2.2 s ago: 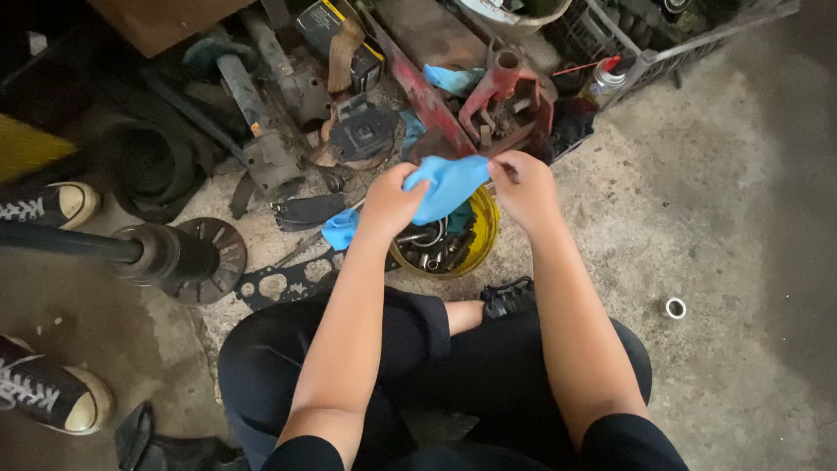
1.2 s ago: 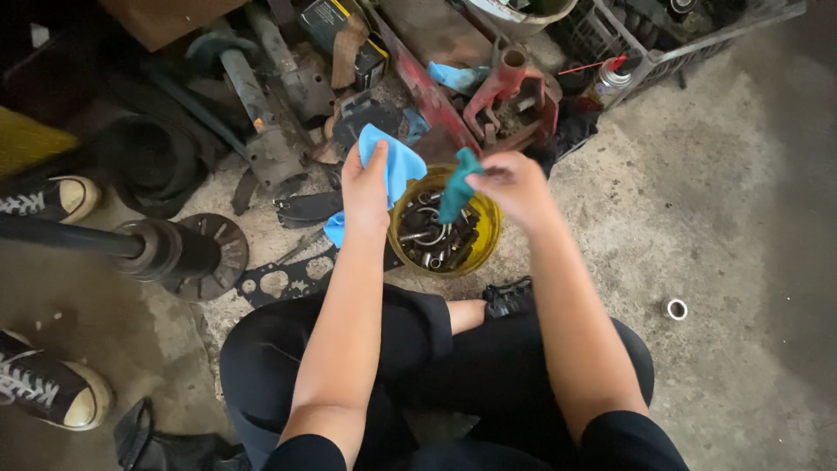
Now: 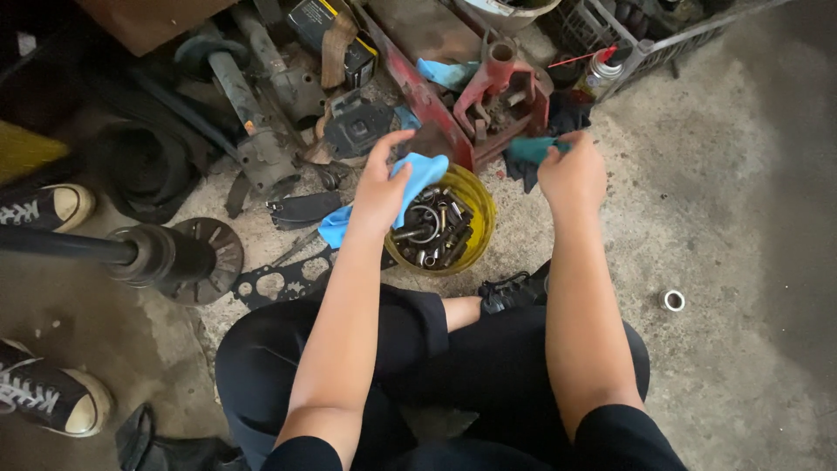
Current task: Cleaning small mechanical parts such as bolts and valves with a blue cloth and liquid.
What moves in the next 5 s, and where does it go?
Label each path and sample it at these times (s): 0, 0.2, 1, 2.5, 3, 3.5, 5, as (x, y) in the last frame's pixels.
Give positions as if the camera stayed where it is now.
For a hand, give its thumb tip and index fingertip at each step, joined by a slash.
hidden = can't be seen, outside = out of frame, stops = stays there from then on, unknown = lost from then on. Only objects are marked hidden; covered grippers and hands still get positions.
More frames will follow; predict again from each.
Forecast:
light blue cloth: (417, 177) (438, 188) (511, 157) (446, 166) (444, 168) (462, 184) (463, 181)
small cylindrical metal part: hidden hidden hidden (430, 168) (428, 172) (438, 187) (435, 183)
left hand: (408, 163)/(406, 140) (426, 180)/(440, 160) (430, 230)/(428, 223) (439, 179)/(422, 156) (437, 186)/(421, 160) (454, 200)/(442, 140) (443, 190)/(436, 139)
right hand: (552, 152)/(569, 143) (510, 149)/(514, 144) (521, 137)/(521, 128) (466, 156)/(470, 126) (463, 165)/(460, 156) (463, 187)/(464, 130) (468, 174)/(466, 161)

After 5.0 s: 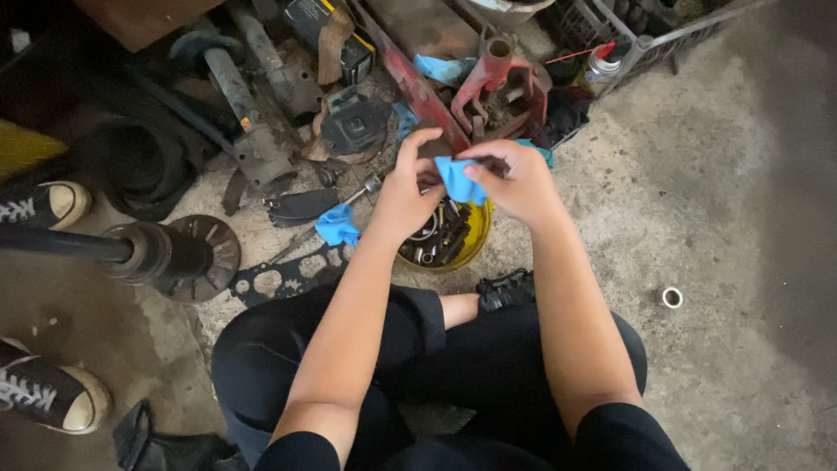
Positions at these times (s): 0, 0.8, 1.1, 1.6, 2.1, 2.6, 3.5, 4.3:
left hand: (439, 188)/(432, 137) (423, 167)/(428, 151) (457, 190)/(452, 166) (444, 186)/(451, 170) (445, 181)/(437, 173) (433, 184)/(440, 174) (446, 187)/(451, 188) (436, 172)/(440, 186)
right hand: (465, 172)/(463, 159) (476, 183)/(473, 157) (471, 176)/(470, 159) (467, 169)/(464, 152) (472, 164)/(468, 149) (473, 156)/(470, 147) (470, 169)/(466, 160) (477, 160)/(476, 149)

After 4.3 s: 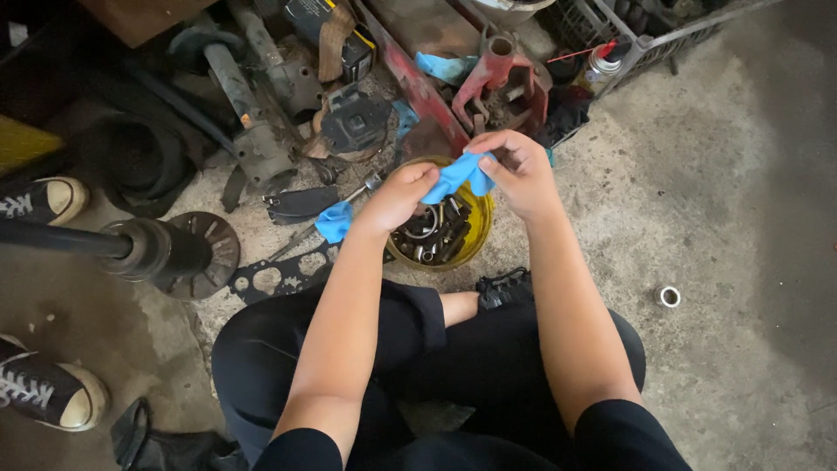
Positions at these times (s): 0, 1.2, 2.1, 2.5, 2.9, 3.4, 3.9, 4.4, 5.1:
left hand: (436, 171)/(440, 186) (432, 177)/(428, 176) (435, 179)/(433, 178) (436, 181)/(432, 197) (444, 184)/(436, 182) (437, 172)/(440, 190) (449, 181)/(438, 180) (449, 183)/(446, 181) (437, 175)/(444, 190)
right hand: (478, 159)/(477, 149) (476, 154)/(475, 142) (478, 152)/(474, 145) (473, 168)/(467, 160) (480, 156)/(474, 149) (474, 160)/(470, 151) (480, 153)/(475, 145) (478, 152)/(474, 145) (491, 159)/(495, 151)

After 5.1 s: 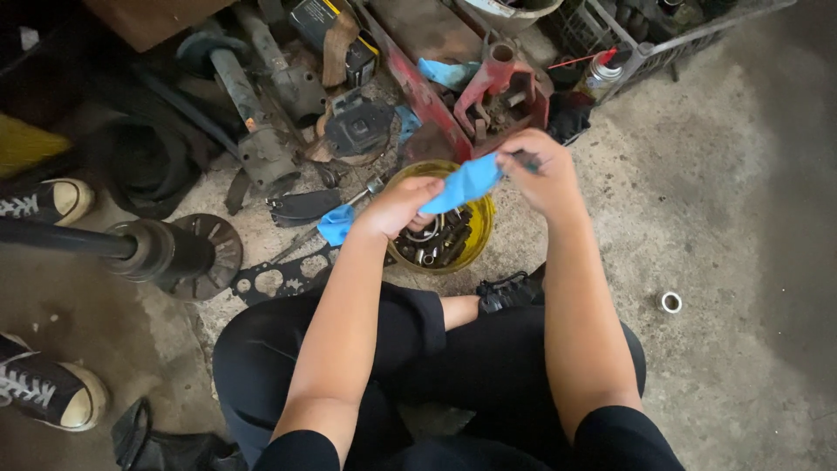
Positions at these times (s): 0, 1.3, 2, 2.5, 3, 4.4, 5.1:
light blue cloth: (463, 184) (457, 163) (463, 162) (466, 175) (471, 179) (461, 165) (466, 169)
small cylindrical metal part: hidden (466, 138) (475, 145) (480, 145) (486, 149) (476, 145) (482, 147)
left hand: (439, 179)/(446, 194) (446, 168)/(445, 167) (452, 184)/(444, 173) (452, 175)/(460, 193) (451, 174)/(462, 190) (451, 166)/(460, 164) (455, 178)/(464, 175)
right hand: (492, 164)/(497, 156) (461, 166)/(459, 155) (470, 161)/(464, 153) (470, 166)/(463, 155) (473, 166)/(468, 153) (468, 160)/(468, 145) (470, 162)/(471, 146)

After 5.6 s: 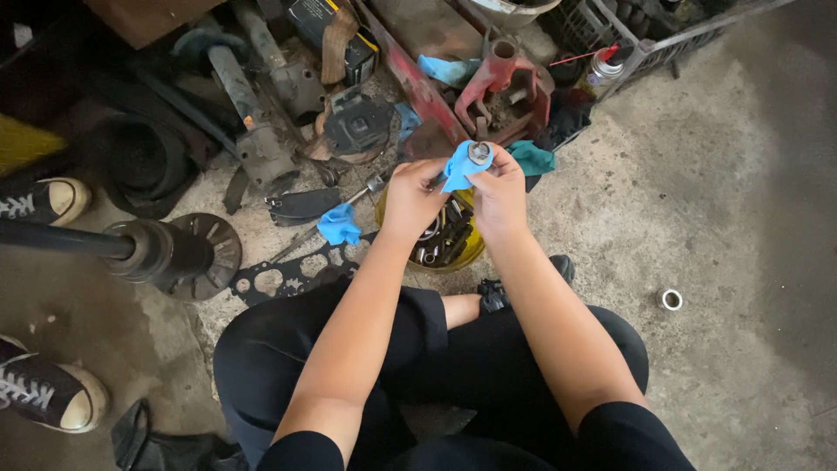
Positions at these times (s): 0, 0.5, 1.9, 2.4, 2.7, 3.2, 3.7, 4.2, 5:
left hand: (451, 181)/(454, 163) (452, 192)/(460, 169) (446, 183)/(450, 162) (453, 188)/(455, 160) (444, 182)/(452, 158) (445, 183)/(460, 167) (450, 188)/(452, 160) (452, 193)/(463, 178) (441, 186)/(453, 164)
right hand: (468, 166)/(476, 150) (467, 170)/(471, 151) (470, 167)/(477, 149) (469, 164)/(477, 150) (469, 166)/(479, 148) (467, 167)/(465, 149) (473, 160)/(480, 150) (460, 175)/(460, 163) (462, 169)/(466, 147)

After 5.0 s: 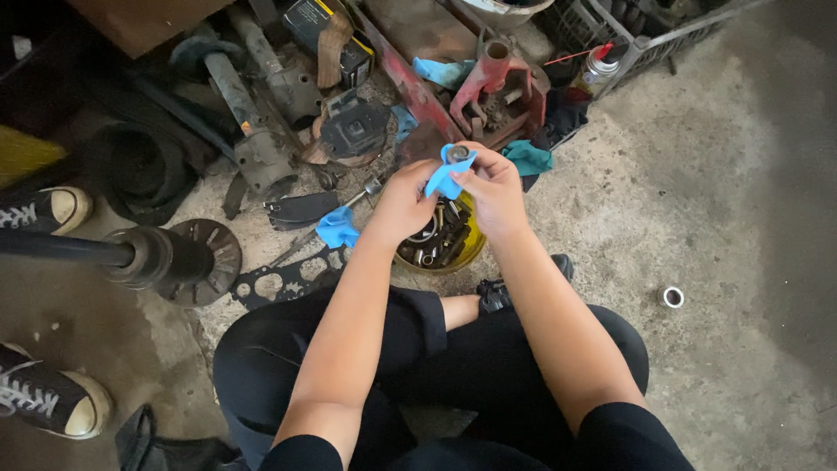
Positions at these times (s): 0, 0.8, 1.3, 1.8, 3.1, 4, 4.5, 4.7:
light blue cloth: (447, 175) (460, 165) (454, 165) (459, 163) (461, 163) (457, 177) (453, 164) (462, 167)
small cylindrical metal part: (458, 154) (474, 145) (458, 146) (459, 146) (467, 150) (461, 155) (459, 155) (470, 151)
left hand: (436, 187)/(447, 165) (451, 181)/(443, 160) (446, 181)/(447, 160) (447, 183)/(450, 163) (445, 182)/(432, 161) (447, 202)/(448, 183) (448, 181)/(438, 161) (457, 192)/(441, 165)

